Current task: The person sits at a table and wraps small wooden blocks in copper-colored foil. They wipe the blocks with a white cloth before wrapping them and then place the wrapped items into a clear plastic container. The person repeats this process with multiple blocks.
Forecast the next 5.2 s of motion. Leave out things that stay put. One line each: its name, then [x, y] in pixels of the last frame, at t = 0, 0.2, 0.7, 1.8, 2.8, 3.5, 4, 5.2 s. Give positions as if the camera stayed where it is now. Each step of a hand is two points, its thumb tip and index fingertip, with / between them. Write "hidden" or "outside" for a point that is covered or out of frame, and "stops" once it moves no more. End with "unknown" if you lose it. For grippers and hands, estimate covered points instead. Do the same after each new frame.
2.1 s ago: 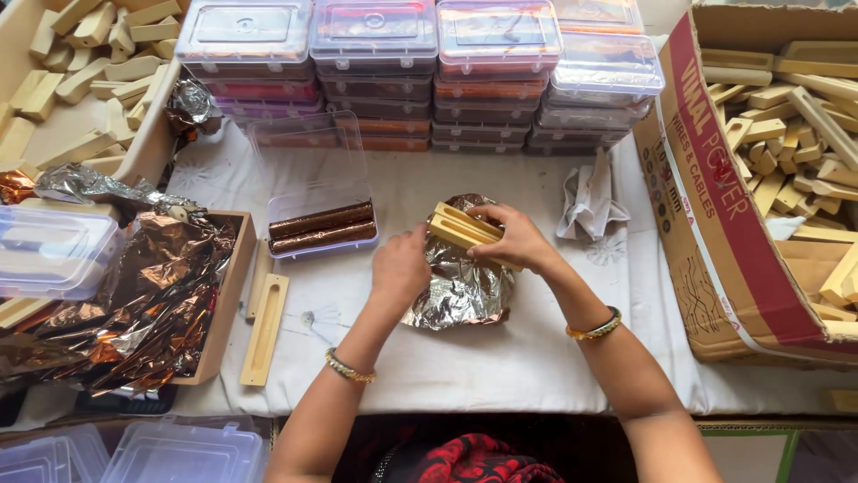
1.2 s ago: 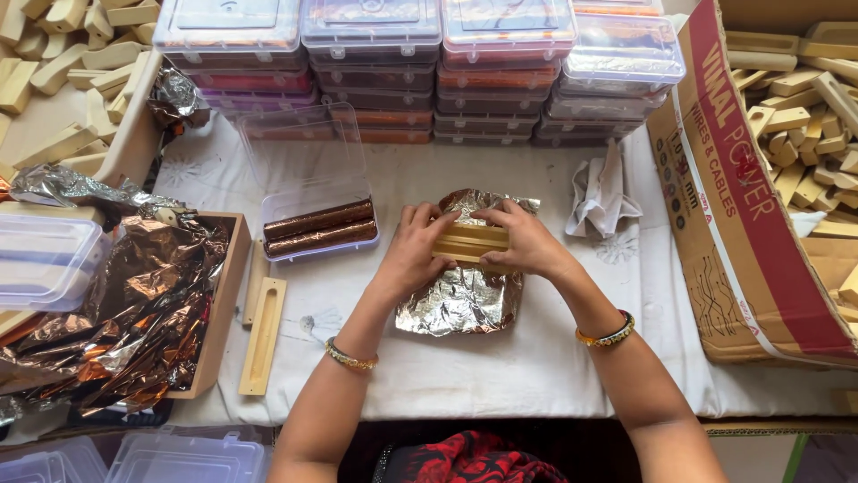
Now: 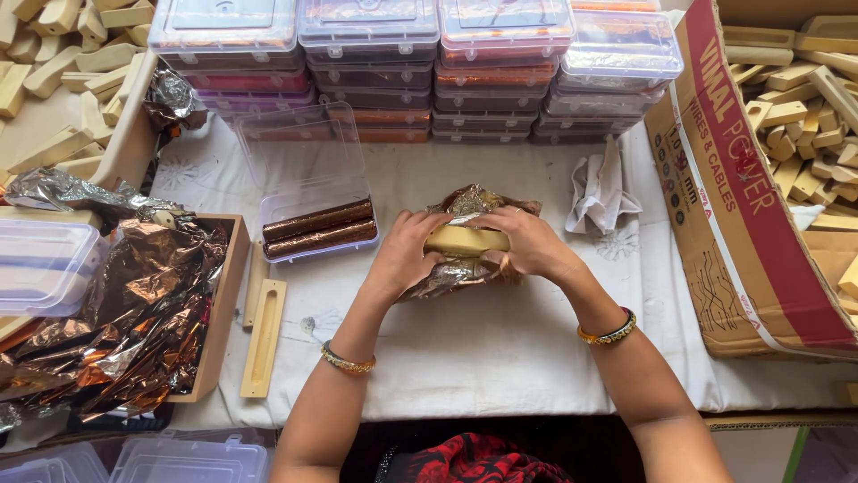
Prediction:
bunch of slotted wooden blocks: [466, 241] [464, 241] [483, 248] [470, 270] [456, 269] hidden hidden hidden
copper and silver foil sheet: [463, 262] [465, 264] [467, 261] [473, 247] stops
left hand: [434, 254]/[449, 214] [434, 254]/[447, 215] [457, 253]/[465, 221] [431, 278]/[452, 247] [395, 298]/[435, 254] [416, 270]/[412, 260] [413, 259]/[408, 254] [426, 289]/[438, 265]
right hand: [483, 258]/[469, 224] [487, 259]/[467, 224] [497, 231]/[487, 202] [490, 242]/[481, 219] [494, 326]/[492, 286] [508, 280]/[516, 274] [500, 271]/[507, 254] [481, 294]/[481, 268]

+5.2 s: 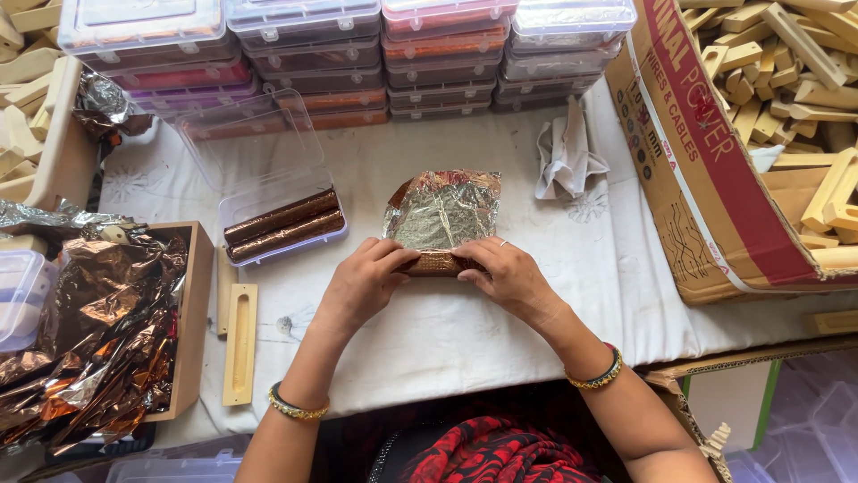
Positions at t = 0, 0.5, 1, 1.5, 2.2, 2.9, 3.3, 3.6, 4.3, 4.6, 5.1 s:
left hand: [405, 280]/[414, 254] [409, 266]/[404, 246] [416, 247]/[405, 236] [414, 264]/[408, 235] [413, 210]/[400, 177] [412, 219]/[420, 201] [427, 252]/[443, 225] [429, 247]/[444, 221] [448, 253]/[438, 235] [446, 251]/[435, 231] [439, 240]/[424, 200]
right hand: [461, 278]/[458, 251] [464, 272]/[458, 247] [469, 257]/[473, 236] [474, 274]/[482, 243] [476, 266]/[483, 241] [476, 265]/[485, 243] [479, 250]/[483, 227] [464, 209]/[474, 169] [452, 196]/[453, 194] [451, 202]/[456, 199] [458, 223]/[457, 216]

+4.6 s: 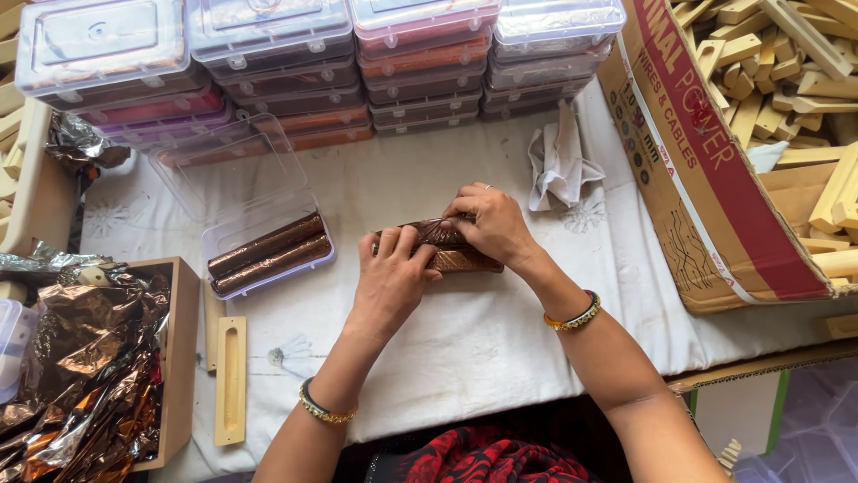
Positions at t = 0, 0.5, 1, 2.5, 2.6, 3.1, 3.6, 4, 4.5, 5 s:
copper and silver foil sheet: [444, 247] [446, 256] [443, 255] [441, 255] [444, 255] [442, 252] [299, 219] [277, 216] [279, 227] [281, 227]
left hand: [442, 273]/[429, 252] [433, 263]/[416, 223] [420, 261]/[428, 257] [417, 256]/[422, 245] [419, 263]/[423, 245] [416, 266]/[423, 244] [274, 247]/[269, 228] [245, 240]/[243, 222] [240, 232]/[247, 224] [241, 233]/[246, 229]
right hand: [445, 221]/[450, 218] [453, 243]/[451, 237] [466, 278]/[455, 242] [466, 267]/[459, 239] [466, 267]/[460, 238] [468, 264]/[464, 239] [335, 228]/[319, 200] [305, 217]/[289, 199] [297, 212]/[295, 206] [299, 212]/[304, 206]

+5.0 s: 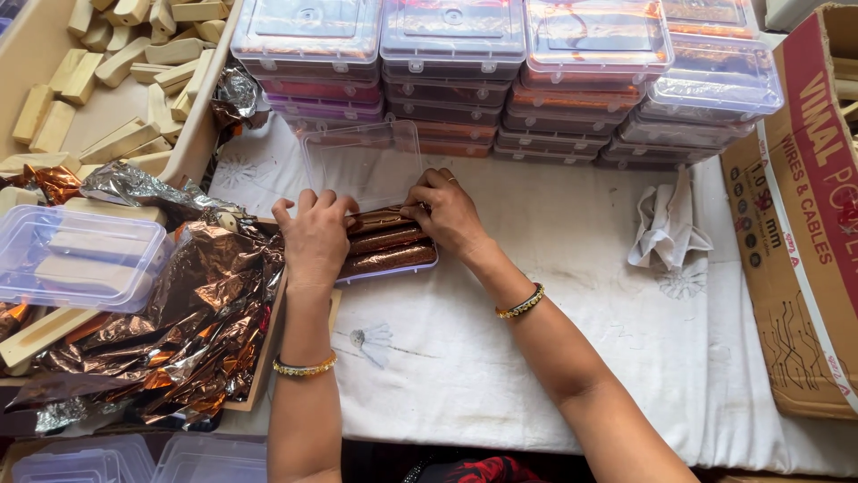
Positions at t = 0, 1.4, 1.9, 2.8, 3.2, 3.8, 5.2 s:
copper and silver foil sheet: [379, 220] [395, 204] [395, 204] hidden hidden hidden hidden
clear plastic hinged container: [382, 241] [394, 223] [395, 223] [412, 228] [410, 234] [409, 230] [650, 80]
left hand: [348, 217]/[353, 214] [328, 215]/[321, 169] [331, 217]/[321, 168] [352, 224]/[362, 211] [366, 239]/[364, 211] [388, 270]/[377, 227] [498, 206]/[478, 141]
right hand: [404, 211]/[411, 206] [449, 197]/[440, 161] [442, 198]/[437, 176] [472, 203]/[454, 187] [448, 249]/[431, 193] [441, 267]/[418, 219] [631, 141]/[709, 82]

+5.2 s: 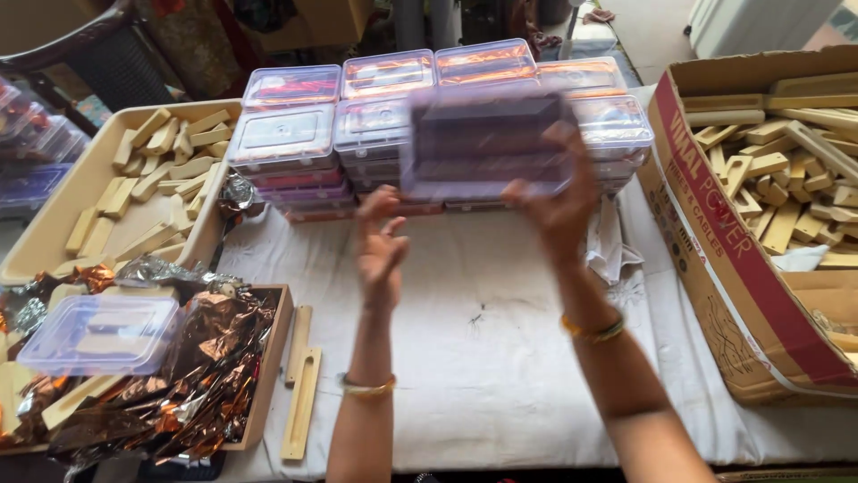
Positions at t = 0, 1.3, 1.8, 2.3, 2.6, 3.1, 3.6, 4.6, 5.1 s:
clear plastic hinged container: [488, 144] [572, 68] stops
left hand: [414, 248]/[395, 203] [488, 272]/[491, 255] [483, 277]/[485, 258] [478, 280]/[481, 262] [480, 282]/[483, 264] [477, 284]/[480, 264] [482, 280]/[485, 263] [486, 285]/[490, 268] [478, 276]/[481, 261]
right hand: [504, 186]/[545, 139] [648, 14]/outside unknown

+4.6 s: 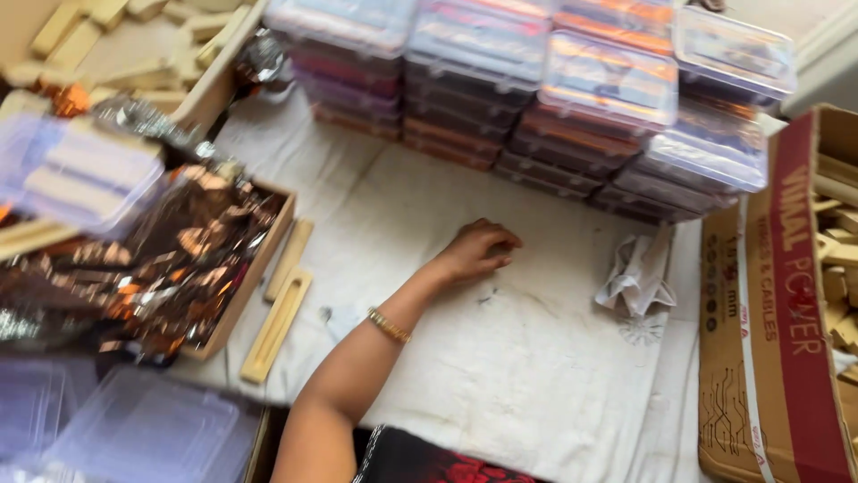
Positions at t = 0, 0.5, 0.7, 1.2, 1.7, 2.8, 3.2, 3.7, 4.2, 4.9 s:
slotted wooden block: hidden hidden [721, 276] [434, 207] [451, 209] [442, 233] stops
slotted wooden block: hidden hidden hidden [488, 194] [472, 208] [459, 226] [453, 219] [446, 211] [435, 196] [444, 205]
left hand: [510, 260]/[518, 243] [501, 246]/[508, 230] [498, 226]/[505, 214] [448, 209]/[435, 179] [456, 224]/[449, 185] [431, 231]/[457, 198] [441, 241]/[446, 204] [419, 219]/[429, 204] [409, 211]/[418, 192] [430, 231]/[424, 217]

